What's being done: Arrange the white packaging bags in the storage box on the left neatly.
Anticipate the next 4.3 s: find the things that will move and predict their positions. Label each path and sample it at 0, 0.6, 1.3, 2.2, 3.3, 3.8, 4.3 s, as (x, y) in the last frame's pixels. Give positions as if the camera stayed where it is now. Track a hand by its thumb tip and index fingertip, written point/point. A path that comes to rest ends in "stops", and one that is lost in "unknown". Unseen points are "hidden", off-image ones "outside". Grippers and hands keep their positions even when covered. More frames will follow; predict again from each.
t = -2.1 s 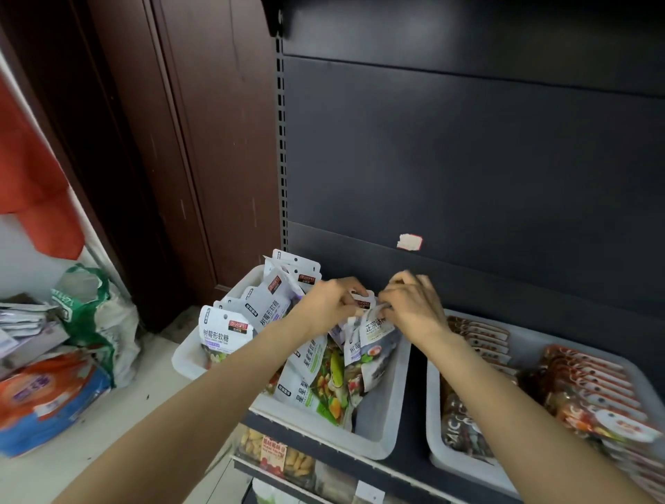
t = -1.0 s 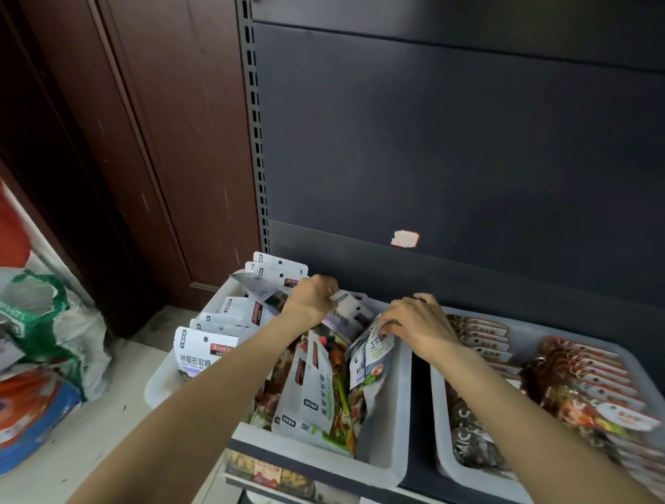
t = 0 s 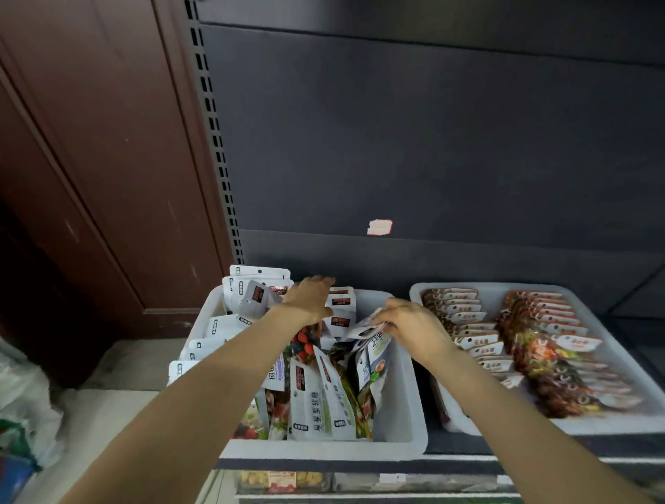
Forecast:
white pouch with brown snack picture: (374, 362) (374, 366) (374, 365) (366, 342) (371, 334) (364, 354) (378, 339)
bunch of white snack pouches: (339, 310) (338, 316) (338, 314) (354, 287) (338, 287) stops
left hand: (331, 308)/(334, 275) (322, 305)/(329, 291) (323, 317)/(328, 295) (340, 287)/(345, 282) (310, 374)/(304, 344) (319, 385)/(303, 353) (255, 392)/(263, 330)
right hand: (379, 321)/(365, 315) (386, 326)/(369, 319) (385, 330)/(372, 320) (387, 315)/(376, 289) (368, 358)/(329, 312) (349, 388)/(336, 331) (328, 395)/(284, 366)

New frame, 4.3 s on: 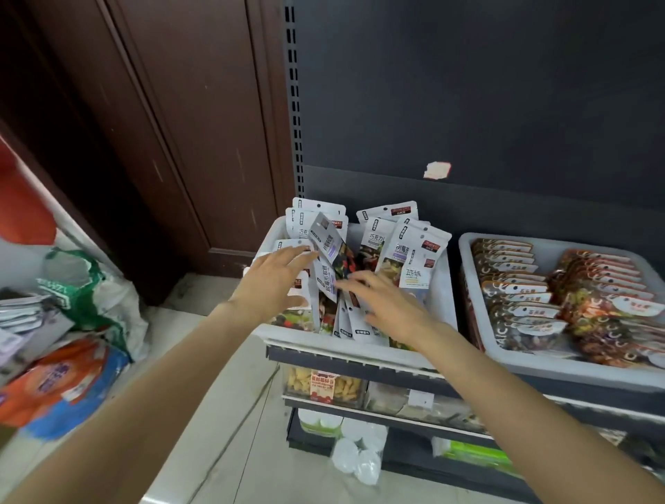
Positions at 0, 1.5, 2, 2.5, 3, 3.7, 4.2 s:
white pouch with brown snack picture: (421, 265) (423, 308) (406, 307) (402, 314) (404, 298) (400, 309) (400, 308)
white pouch with green candy picture: (366, 320) (394, 276) (394, 269) (419, 247) stops
white pouch with dark berry picture: hidden hidden hidden (358, 270) (349, 260) (325, 260) (301, 281)
left hand: (307, 297)/(317, 247) (374, 241)/(373, 246) (388, 256)/(399, 244) (356, 291)/(365, 249) (344, 225)/(348, 229) (305, 237)/(314, 241) (298, 251)/(308, 240)
right hand: (369, 308)/(333, 279) (435, 278)/(436, 251) (411, 290)/(414, 280) (405, 276)/(395, 263) (432, 268)/(423, 250) (381, 282)/(379, 253) (387, 311)/(388, 277)

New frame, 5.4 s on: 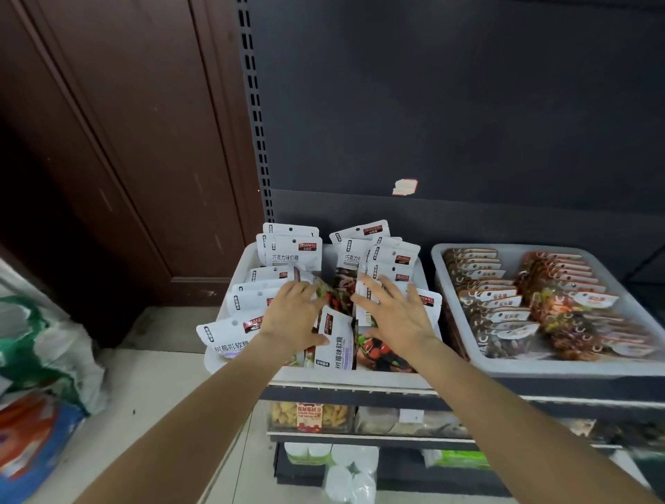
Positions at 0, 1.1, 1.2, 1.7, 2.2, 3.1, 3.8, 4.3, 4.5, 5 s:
white pouch with dark berry picture: (395, 335) (380, 367) (380, 367) (380, 367) (380, 367) hidden hidden hidden hidden hidden
white raspberry gummy pouch: (317, 293) (310, 304) (321, 308) (344, 300) (357, 320) (382, 326) (377, 327) (379, 332) (375, 335) (364, 343)
white raspberry gummy pouch: hidden hidden hidden hidden hidden (330, 301) (330, 303) (330, 290) (326, 278) (315, 278)
left hand: (333, 334)/(328, 285) (318, 257)/(338, 252) (332, 261)/(350, 256) (335, 269)/(319, 283) (341, 286)/(342, 281) (334, 328)/(317, 277) (333, 315)/(325, 292) (322, 286)/(315, 276) (313, 278)/(306, 267) (311, 283)/(304, 277)
right hand: (361, 327)/(350, 290) (348, 289)/(348, 257) (360, 281)/(353, 282) (381, 293)/(375, 292) (386, 325)/(412, 263) (389, 324)/(353, 276) (388, 324)/(353, 278) (394, 332)/(351, 297) (394, 332)/(349, 296) (331, 316)/(343, 270)

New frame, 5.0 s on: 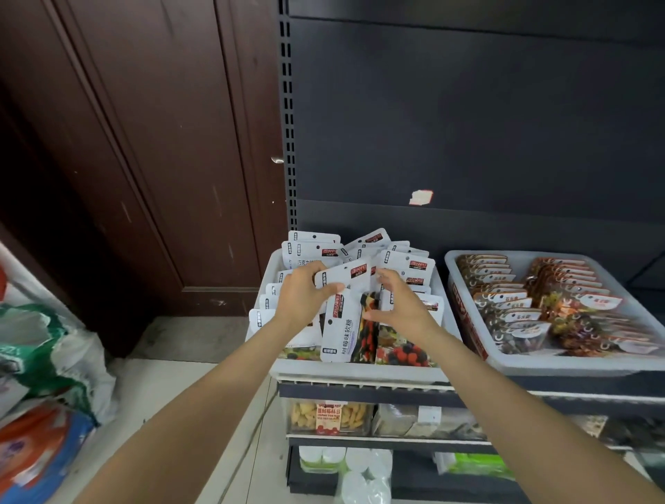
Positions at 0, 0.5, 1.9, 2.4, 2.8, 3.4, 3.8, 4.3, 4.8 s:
white raspberry gummy pouch: (341, 327) (356, 301) (411, 345) (420, 343) (421, 343) (417, 324) stops
white raspberry gummy pouch: (348, 277) (334, 282) (353, 314) (372, 331) (368, 328) (371, 336) (359, 333) (406, 340) (405, 351)
white chocolate candy pouch: hidden hidden hidden (376, 288) (365, 277) (376, 292) (360, 295) (327, 312) (343, 293)
left hand: (344, 282)/(337, 277) (333, 284)/(327, 285) (338, 274)/(339, 273) (371, 304)/(374, 292) (364, 293)/(360, 287) (374, 306)/(381, 287) (355, 306)/(343, 307) (338, 289)/(325, 292) (343, 262)/(338, 262)
right hand: (361, 314)/(371, 272) (365, 291)/(371, 286) (416, 336)/(413, 326) (410, 326)/(427, 262) (416, 328)/(417, 313) (410, 330)/(405, 279) (400, 327)/(396, 308) (442, 314)/(441, 309) (400, 312)/(409, 269)

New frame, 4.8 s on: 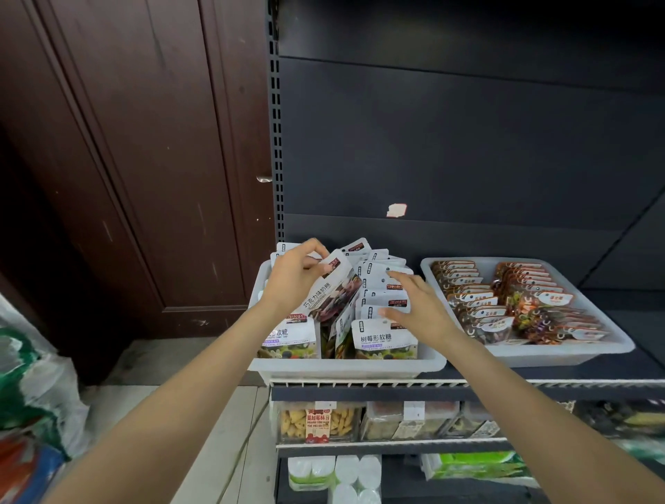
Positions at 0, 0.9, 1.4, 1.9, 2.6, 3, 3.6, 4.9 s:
white chocolate candy pouch: (330, 289) (385, 287) (387, 294) (390, 299) (388, 300) (388, 308) stops
white pouch with green candy picture: (342, 330) (341, 315) (338, 318) (347, 277) (385, 284) (384, 293) (373, 290) (396, 288)
stack of white gummy pouches: (288, 333) (288, 333) (288, 333) (288, 333) (288, 333) (288, 333) (305, 321) (285, 333)
left hand: (330, 262)/(326, 262) (338, 307)/(340, 292) (331, 301)/(338, 288) (344, 254)/(355, 247) (384, 276)/(398, 269) (364, 281)/(374, 272) (313, 285)/(312, 271) (281, 329)/(298, 308)
right hand: (381, 306)/(387, 269) (416, 300)/(411, 290) (406, 294)/(399, 286) (415, 302)/(405, 304) (409, 290)/(406, 284) (408, 286)/(410, 295) (369, 268)/(361, 255) (305, 297)/(311, 281)

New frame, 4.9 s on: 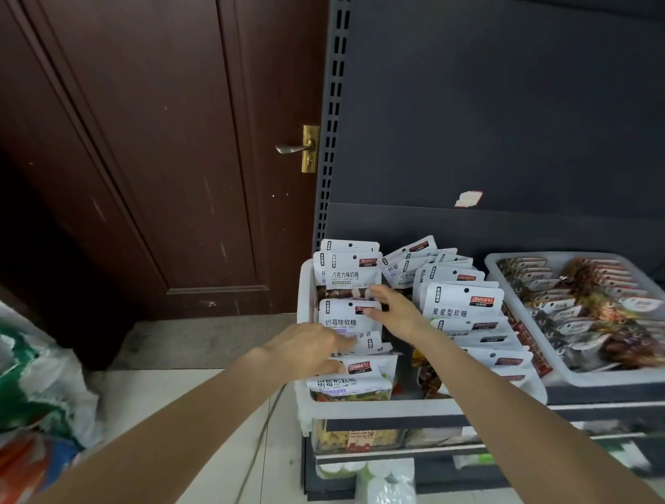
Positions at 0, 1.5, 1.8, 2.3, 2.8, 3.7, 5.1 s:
stack of white gummy pouches: (351, 364) (383, 361) (394, 362) (382, 360) (387, 364) (392, 362) (371, 345)
left hand: (347, 360)/(361, 330) (363, 362)/(359, 335) (364, 362)/(371, 293) (365, 365)/(358, 328) (363, 363)/(362, 310) (358, 334)/(356, 311) (327, 276)/(323, 258)
right hand: (365, 311)/(366, 288) (376, 314)/(367, 308) (379, 318)/(370, 322) (374, 307)/(364, 299) (374, 321)/(366, 325) (372, 295)/(358, 299) (369, 263)/(361, 234)

